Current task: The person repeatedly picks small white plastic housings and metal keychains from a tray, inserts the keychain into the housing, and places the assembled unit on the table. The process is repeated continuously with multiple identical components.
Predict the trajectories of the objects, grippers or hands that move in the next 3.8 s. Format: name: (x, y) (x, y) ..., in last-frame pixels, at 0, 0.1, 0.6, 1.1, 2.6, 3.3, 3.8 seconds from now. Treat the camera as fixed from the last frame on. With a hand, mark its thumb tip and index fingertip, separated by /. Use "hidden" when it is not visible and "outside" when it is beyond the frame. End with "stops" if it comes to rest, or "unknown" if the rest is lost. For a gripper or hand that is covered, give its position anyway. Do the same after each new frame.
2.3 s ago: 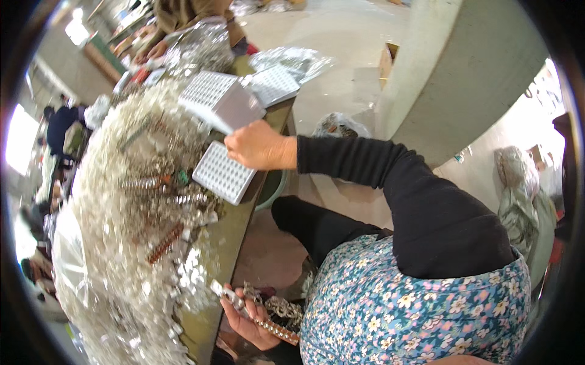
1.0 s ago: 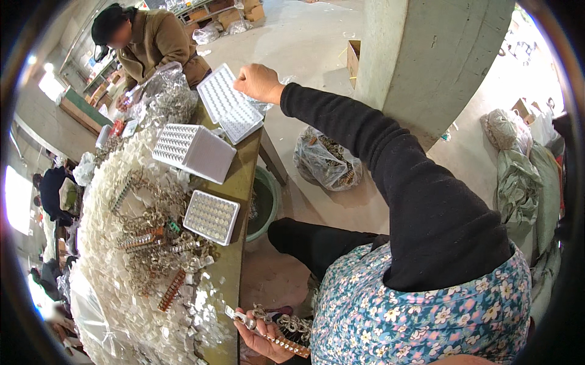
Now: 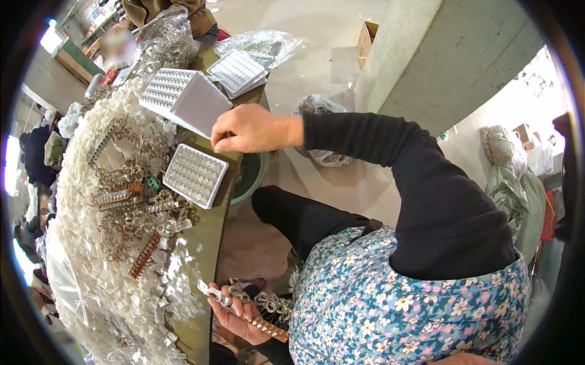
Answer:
left hand: (207, 299)/(210, 282) (207, 302)/(210, 284) (211, 301)/(214, 283) (212, 299)/(216, 283) (214, 304)/(215, 288) (222, 304)/(223, 290) (215, 308)/(218, 294)
right hand: (220, 149)/(221, 147) (216, 154)/(218, 152) (219, 164)/(223, 158) (215, 159)/(219, 157) (217, 301)/(207, 297) (226, 299)/(217, 296) (211, 301)/(207, 297)

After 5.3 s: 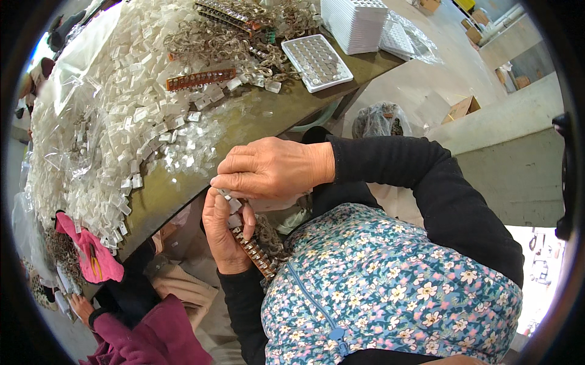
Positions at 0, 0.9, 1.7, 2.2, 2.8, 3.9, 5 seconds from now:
small white hinged housing: (225, 193) (221, 201) (218, 209) (219, 220) (224, 218) (223, 212) (217, 213)
left hand: (213, 194)/(233, 184) (209, 201)/(228, 196) (210, 211)/(219, 199) (221, 210)/(227, 205) (233, 205)/(232, 203) (227, 204)/(221, 205) (217, 212)/(214, 208)
right hand: (240, 197)/(224, 185) (231, 206)/(214, 195) (229, 213)/(217, 205) (241, 215)/(223, 208) (258, 215)/(229, 215) (232, 205)/(234, 203) (233, 214)/(218, 209)

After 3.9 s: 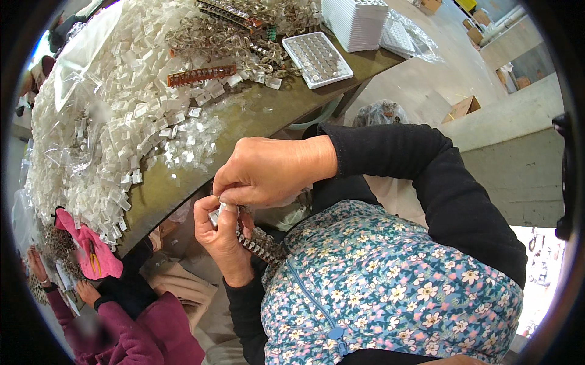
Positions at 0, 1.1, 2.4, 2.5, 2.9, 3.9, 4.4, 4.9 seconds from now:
small white hinged housing: (222, 207) (216, 208) (224, 207) (212, 200) (208, 202) (213, 194) (221, 193) (228, 188)
left hand: (227, 199)/(221, 200) (216, 207)/(214, 203) (207, 206)/(222, 191) (203, 209)/(209, 193) (199, 208)/(205, 191) (201, 199)/(213, 187) (207, 200)/(221, 180) (217, 194)/(227, 180)
right hand: (231, 199)/(234, 198) (232, 209)/(217, 204) (236, 204)/(222, 201) (243, 189)/(230, 182) (284, 115)/(279, 102) (289, 134)/(285, 125) (257, 130)/(264, 127) (247, 183)/(254, 170)

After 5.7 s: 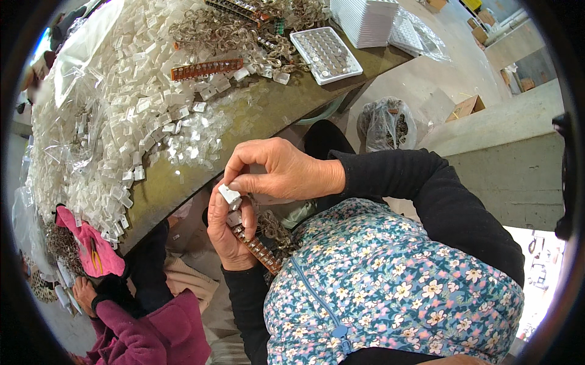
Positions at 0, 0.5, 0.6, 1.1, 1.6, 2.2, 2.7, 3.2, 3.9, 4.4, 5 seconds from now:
circuit board strip with coiled wires: (260, 250) (260, 249) (260, 249) (259, 247) (243, 252) (231, 239) (260, 212) (261, 200) (256, 225) (270, 200) (261, 190)
small white hinged housing: (229, 194) (231, 195) (233, 196) (231, 194) (193, 191) (181, 195) (54, 175) hidden hidden hidden hidden
left hand: (214, 194)/(231, 181) (215, 196)/(232, 176) (215, 195)/(231, 177) (218, 193)/(230, 179) (181, 197)/(194, 178) (167, 202)/(178, 184) (41, 190)/(50, 168) (63, 115)/(60, 115) (193, 112)/(196, 109) (224, 88)/(216, 89) (168, 106)/(167, 113)
right hand: (235, 186)/(231, 180) (242, 185)/(237, 179) (243, 184)/(238, 180) (241, 186)/(237, 181) (233, 178)/(228, 168) (254, 250)/(228, 244) (272, 218)/(250, 203) (272, 210)/(250, 192) (265, 240)/(243, 219) (279, 213)/(258, 190) (274, 196)/(255, 175)

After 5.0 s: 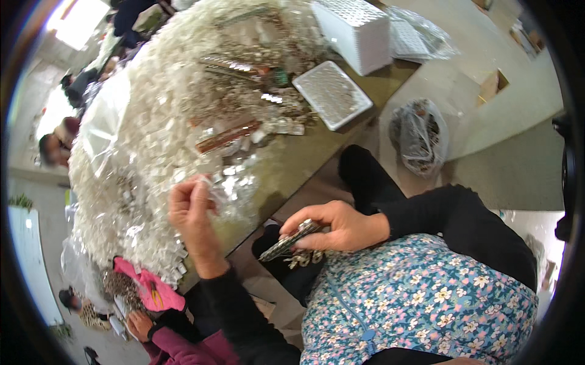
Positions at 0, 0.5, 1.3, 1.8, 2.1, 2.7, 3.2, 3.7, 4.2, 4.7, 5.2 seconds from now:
circuit board strip with coiled wires: (292, 242) (279, 235) (283, 246) (284, 247) (286, 246) (289, 247) (289, 236) (291, 251) (274, 274) (278, 285) (281, 294)
small white hinged housing: (207, 183) (244, 223) (252, 256) (252, 259) (255, 260) (261, 259) (262, 248) (262, 251) (227, 261) (227, 252) (227, 263)
left hand: (200, 181)/(201, 187) (236, 238)/(238, 223) (264, 272)/(256, 252) (262, 273)/(249, 259) (265, 275)/(256, 262) (273, 273)/(260, 264) (272, 260)/(269, 246) (271, 258)/(268, 247) (233, 268)/(227, 252) (228, 262)/(228, 243) (234, 268)/(228, 252)
right hand: (303, 246)/(285, 230) (288, 238)/(275, 227) (292, 243)/(278, 235) (290, 246)/(279, 242) (292, 245)/(282, 241) (293, 246)/(284, 243) (293, 237)/(282, 232) (292, 258)/(284, 251) (299, 276)/(285, 274) (280, 289)/(270, 285) (266, 288)/(245, 264)

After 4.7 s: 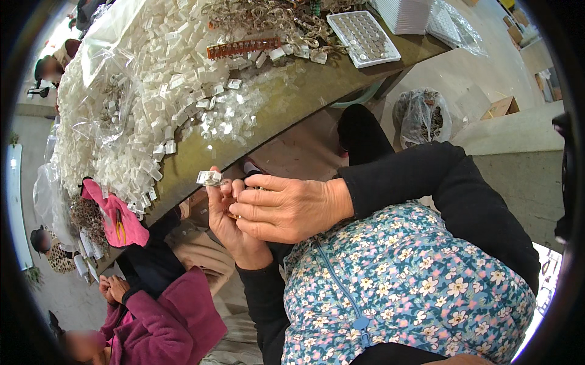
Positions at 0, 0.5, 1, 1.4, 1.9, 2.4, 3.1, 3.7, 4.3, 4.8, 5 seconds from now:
circuit board strip with coiled wires: (265, 221) (263, 236) (270, 242) (268, 242) (267, 244) (271, 244) (277, 242) (273, 243) (270, 250) (280, 243) (295, 233)
small white hinged housing: (209, 178) (207, 188) (216, 195) (219, 200) (221, 205) (221, 204) (230, 211) (231, 210) (228, 202) (245, 179) (258, 169)
left hand: (207, 189)/(212, 168) (214, 194)/(211, 176) (223, 201)/(219, 179) (223, 206)/(221, 185) (220, 206)/(223, 190) (215, 204)/(223, 190) (236, 210)/(227, 200) (232, 211)/(231, 195) (220, 210)/(230, 188) (247, 190)/(262, 186) (263, 181)/(272, 175)
right hand: (264, 229)/(253, 221) (254, 217)/(236, 177) (254, 217)/(248, 190) (258, 203)/(256, 195) (254, 205)/(258, 196) (254, 208)/(255, 196) (260, 199)/(262, 192) (265, 202)/(268, 200) (265, 209)/(264, 207) (272, 195)/(260, 182) (275, 183)/(270, 174)

